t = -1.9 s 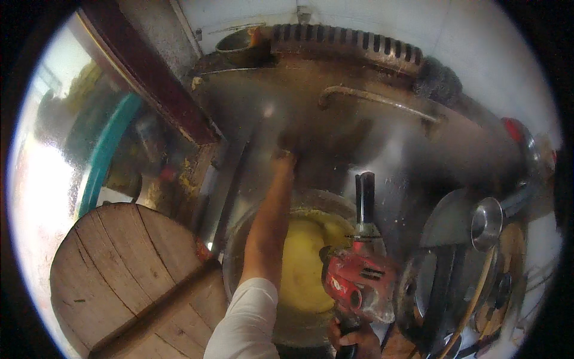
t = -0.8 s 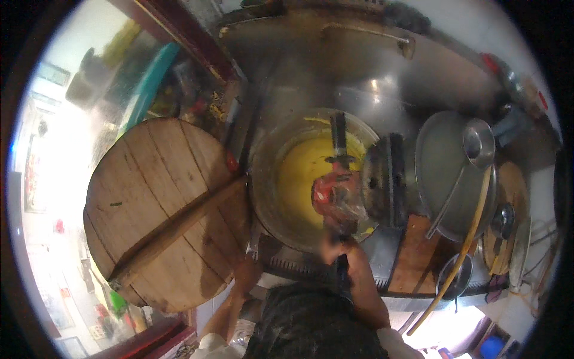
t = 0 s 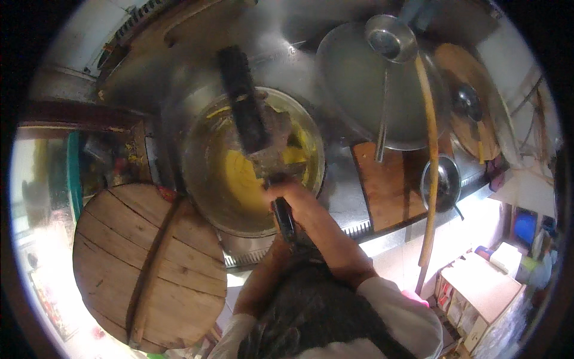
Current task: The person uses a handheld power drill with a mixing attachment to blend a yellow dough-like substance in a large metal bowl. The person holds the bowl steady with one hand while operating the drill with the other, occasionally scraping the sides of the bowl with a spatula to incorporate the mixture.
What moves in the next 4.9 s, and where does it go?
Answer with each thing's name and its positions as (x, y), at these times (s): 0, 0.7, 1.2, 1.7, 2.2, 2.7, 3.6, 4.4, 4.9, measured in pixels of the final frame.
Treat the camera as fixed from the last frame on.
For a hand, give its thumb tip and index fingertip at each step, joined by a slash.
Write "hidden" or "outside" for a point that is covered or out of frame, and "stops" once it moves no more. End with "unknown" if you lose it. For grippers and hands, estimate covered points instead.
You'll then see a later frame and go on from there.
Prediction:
red power drill with mixing attachment: (262, 139) (272, 159) (271, 136) (274, 126) (307, 143) (257, 145) (280, 106) (289, 164) (231, 179)
small dough scraper: (294, 154) (255, 128) (231, 113) (256, 119) (282, 127) (312, 138) hidden hidden hidden
left hand: (303, 216)/(301, 208) (207, 202)/(203, 197) (224, 113)/(227, 116) (201, 179)/(200, 175) (263, 230)/(266, 225) (314, 161)/(308, 157) (276, 218)/(278, 213) (237, 274)/(230, 267) (186, 141)/(196, 141)
right hand: (266, 193)/(267, 188) (293, 224)/(281, 213) (281, 195)/(273, 184) (288, 187)/(280, 174) (312, 207)/(303, 201) (270, 211)/(263, 206) (288, 169)/(279, 161) (310, 225)/(297, 214) (263, 220)/(258, 209)

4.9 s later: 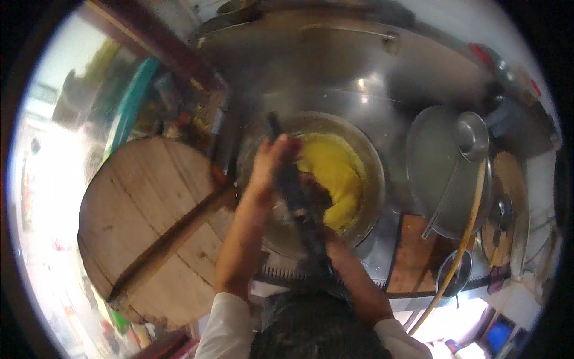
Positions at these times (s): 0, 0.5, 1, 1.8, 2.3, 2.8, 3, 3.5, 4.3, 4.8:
red power drill with mixing attachment: (303, 197) (313, 188) (373, 212) (302, 212) (382, 227) (300, 215) (300, 211) (384, 221) (314, 210) (388, 230)
left hand: (278, 141)/(285, 145) (314, 130)/(310, 130) (380, 156)/(378, 155) (296, 140)/(298, 143) (396, 174)/(388, 168) (279, 150)/(268, 140) (280, 142)/(275, 138) (396, 174)/(383, 162) (296, 150)/(289, 141) (404, 183)/(390, 164)
right hand: (312, 247)/(311, 234) (321, 246)/(322, 243) (357, 268)/(354, 265) (311, 256)/(316, 253) (352, 279)/(346, 272) (312, 248)/(315, 237) (313, 253)/(319, 241) (351, 275)/(348, 272) (327, 251)/(331, 240) (355, 280)/(354, 274)

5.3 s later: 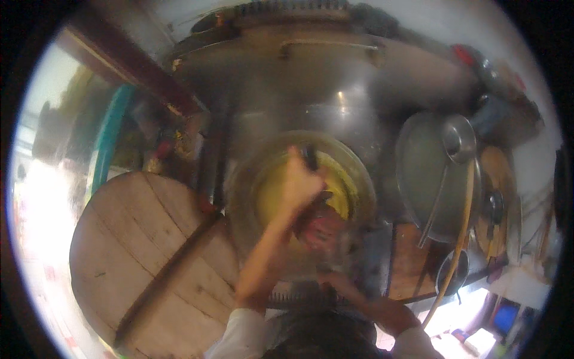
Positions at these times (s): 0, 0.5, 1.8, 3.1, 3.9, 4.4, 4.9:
red power drill with mixing attachment: (321, 229) (294, 226) (282, 313) (296, 312) (293, 303) (307, 290) (306, 262)
left hand: (325, 168)/(298, 150) (284, 159)/(282, 157) (207, 285)/(202, 284) (219, 279)/(213, 278) (223, 271)/(215, 267) (240, 259)/(233, 257) (244, 235)/(238, 235)
right hand: (324, 272)/(315, 271) (312, 280)/(315, 273) (324, 326)/(317, 303) (337, 328)/(340, 310) (331, 316)/(330, 298) (342, 309)/(342, 291) (330, 276)/(330, 255)

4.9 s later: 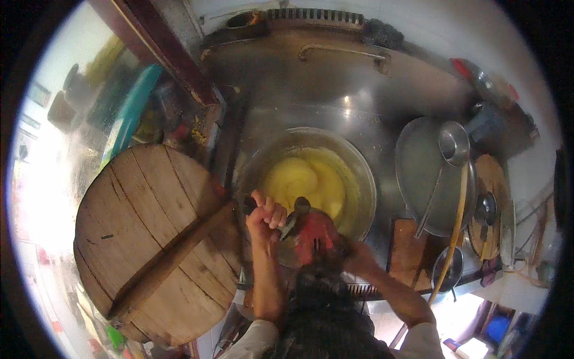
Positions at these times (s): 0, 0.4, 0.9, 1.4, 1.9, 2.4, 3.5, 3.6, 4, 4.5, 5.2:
red power drill with mixing attachment: (316, 241) (330, 210) (311, 237) (295, 219) (370, 225) (300, 222) (357, 208) (353, 201) hidden hidden (343, 212)
small dough scraper: hidden hidden hidden hidden hidden hidden hidden (306, 129) (226, 94) hidden hidden
left hand: (262, 208)/(256, 208) (263, 194)/(264, 198) (274, 179)/(269, 177) (276, 152)/(279, 155) (376, 173)/(361, 165) (286, 161)/(272, 153) (354, 151)/(345, 152) (307, 129)/(302, 131) (241, 95)/(239, 96) (204, 96)/(203, 97) (255, 259)/(253, 250)
right hand: (335, 259)/(336, 240) (378, 228)/(385, 225) (323, 265)/(317, 255) (311, 262)/(314, 260) (354, 272)/(347, 265) (313, 257)/(310, 250) (347, 255)/(339, 246) (344, 245)/(336, 236) unknown

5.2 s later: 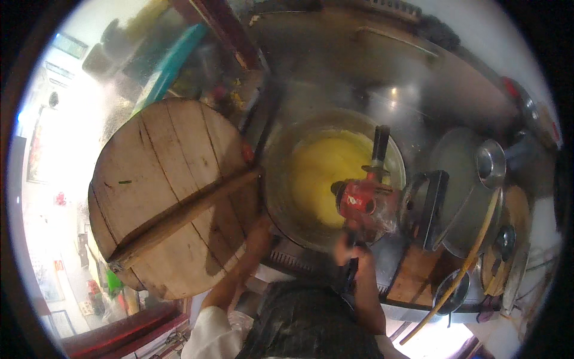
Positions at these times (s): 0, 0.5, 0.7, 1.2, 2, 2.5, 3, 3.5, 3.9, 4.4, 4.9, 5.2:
red power drill with mixing attachment: (370, 205) (385, 184) (409, 196) (391, 228) (364, 151) (390, 189) (381, 204) (390, 185) (409, 185) (418, 223) (382, 206) (362, 166)
small dough scraper: hidden hidden hidden hidden hidden hidden hidden (305, 127) (359, 136) hidden hidden hidden
left hand: (271, 231)/(272, 222) (260, 258)/(258, 242) (272, 228)/(269, 213) (290, 221)/(294, 217) (335, 243)/(332, 232) (347, 247)/(349, 234) (279, 219)/(277, 212) (301, 131)/(296, 129) (347, 133)/(351, 133) (280, 216)/(283, 211) (278, 222)/(282, 220) (342, 245)/(348, 242)
right hand: (351, 255)/(346, 240) (365, 229)/(365, 216) (383, 245)/(382, 229) (367, 278)/(365, 260) (352, 207)/(349, 203) (362, 242)/(360, 238) (365, 263)/(361, 249) (372, 232)/(363, 216) (387, 233)/(381, 216) (398, 272)/(394, 254) (361, 258)/(355, 244) (351, 225)/(343, 214)

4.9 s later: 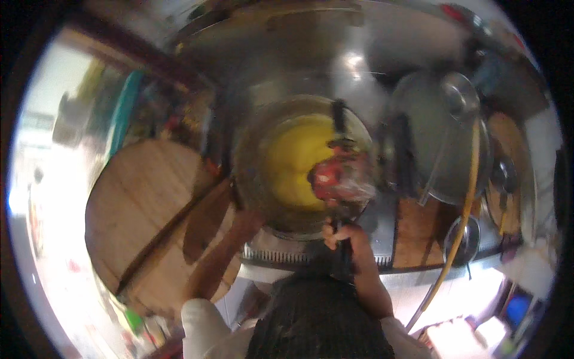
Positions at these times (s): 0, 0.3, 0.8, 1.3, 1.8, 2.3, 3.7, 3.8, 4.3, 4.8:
red power drill with mixing attachment: (345, 178) (312, 145) (365, 150) (359, 188) (323, 173) (283, 189) (293, 203) (293, 191) (296, 198) (291, 248)
left hand: (263, 223)/(267, 219) (332, 228)/(338, 223) (272, 239)/(280, 227) (249, 272)/(248, 260) (255, 223)/(254, 221) (261, 127)/(263, 133) (238, 182)/(239, 187) (235, 179)/(236, 186) (227, 182)/(222, 182) (225, 212)/(220, 215)
right hand: (339, 235)/(330, 223) (316, 205)/(308, 197) (357, 212)/(350, 198) (360, 250)/(349, 234) (326, 229)/(316, 215) (304, 228)/(305, 220) (352, 210)/(354, 198) (350, 200)/(354, 188) (343, 211)/(346, 200) (338, 268)/(343, 251)

